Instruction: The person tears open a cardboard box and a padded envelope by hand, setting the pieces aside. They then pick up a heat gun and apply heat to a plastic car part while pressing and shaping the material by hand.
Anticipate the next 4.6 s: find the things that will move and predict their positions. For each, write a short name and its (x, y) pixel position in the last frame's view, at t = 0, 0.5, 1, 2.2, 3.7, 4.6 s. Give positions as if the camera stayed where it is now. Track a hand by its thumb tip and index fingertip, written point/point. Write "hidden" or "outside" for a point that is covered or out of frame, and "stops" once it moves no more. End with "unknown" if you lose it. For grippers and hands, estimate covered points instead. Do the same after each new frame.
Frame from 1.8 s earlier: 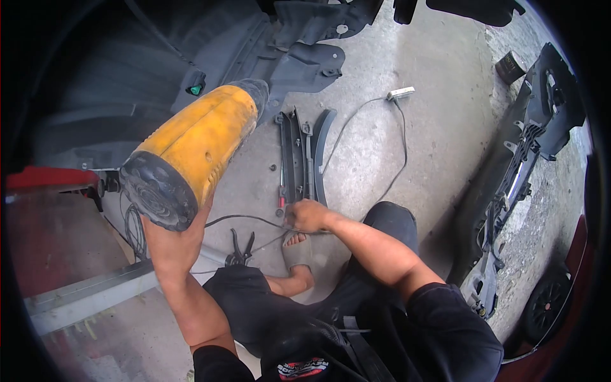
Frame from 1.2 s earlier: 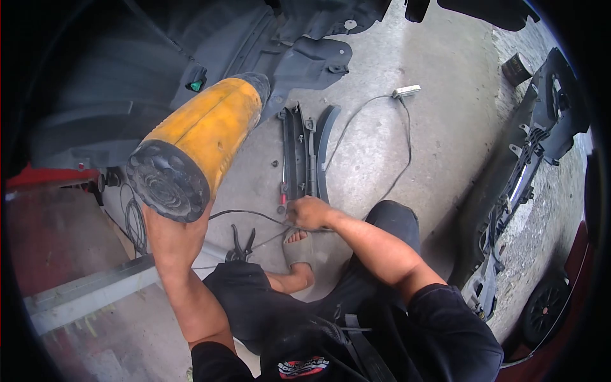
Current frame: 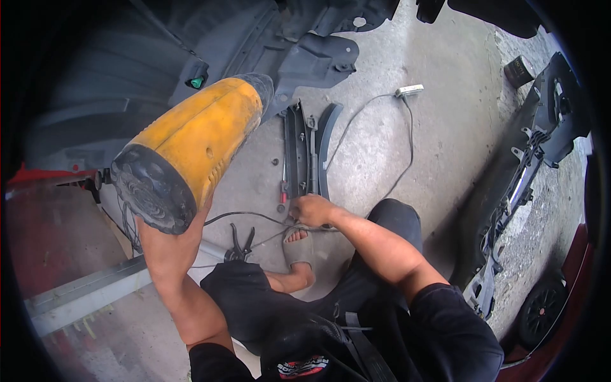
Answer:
yellow heat gun: (193, 148) (175, 147) (181, 168) (226, 147) (266, 129) (261, 125)
left hand: (204, 192)/(185, 167) (180, 194)/(165, 179) (186, 207)/(169, 190) (217, 200)/(198, 174) (255, 179)/(244, 152) (259, 178)/(244, 155)

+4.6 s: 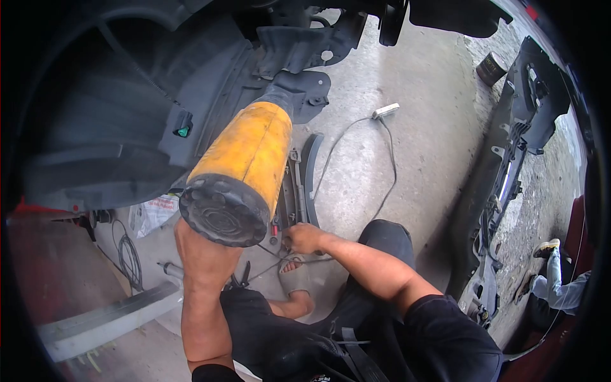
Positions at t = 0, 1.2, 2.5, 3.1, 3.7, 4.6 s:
yellow heat gun: (243, 167) (182, 181) (153, 114) (158, 118) (145, 128) (129, 174)
dark gray plastic fender liner: (206, 97) (206, 97) (228, 136) (225, 138) (222, 142) (258, 130)
left hand: (246, 216)/(231, 196) (192, 224)/(178, 199) (157, 165)/(138, 127) (160, 171)/(154, 142) (152, 187)/(137, 146) (150, 242)/(122, 197)
right hand: (285, 244)/(287, 240) (289, 242)/(290, 238) (274, 128)/(268, 132) (314, 95)/(281, 90) (339, 97)/(322, 98) (352, 94)/(336, 100)

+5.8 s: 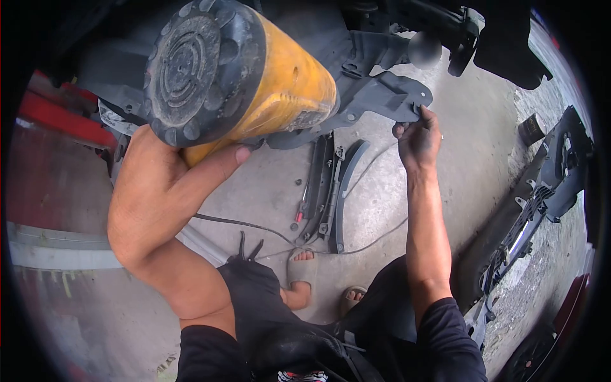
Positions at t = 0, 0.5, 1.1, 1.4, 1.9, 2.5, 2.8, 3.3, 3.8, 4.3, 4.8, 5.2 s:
yellow heat gun: (253, 81) (224, 111) (217, 120) (223, 114) (223, 108) (254, 71) (271, 49) (332, 31) (356, 30) (356, 31) (343, 34) (347, 32)
dark gray plastic fender liner: (329, 62) (303, 71) (300, 69) (301, 66) (303, 60) (315, 40) (299, 112) (321, 93) (333, 87) stops
left hand: (237, 152)/(230, 116) (205, 182)/(198, 130) (200, 193)/(195, 142) (207, 185)/(198, 135) (205, 167)/(190, 127) (243, 122)/(229, 94) (262, 102)/(247, 84) (333, 82)/(304, 62) (354, 79)/(326, 58) (355, 79)/(325, 58) (347, 84)/(309, 60) (348, 81)/(312, 61)
right hand: (424, 108)/(413, 105) (424, 106)/(413, 105) (423, 107)/(413, 105) (425, 99)/(413, 98) (423, 86)/(412, 87) (424, 88)/(409, 91) (424, 89)/(410, 93) (423, 90)/(406, 95) stops

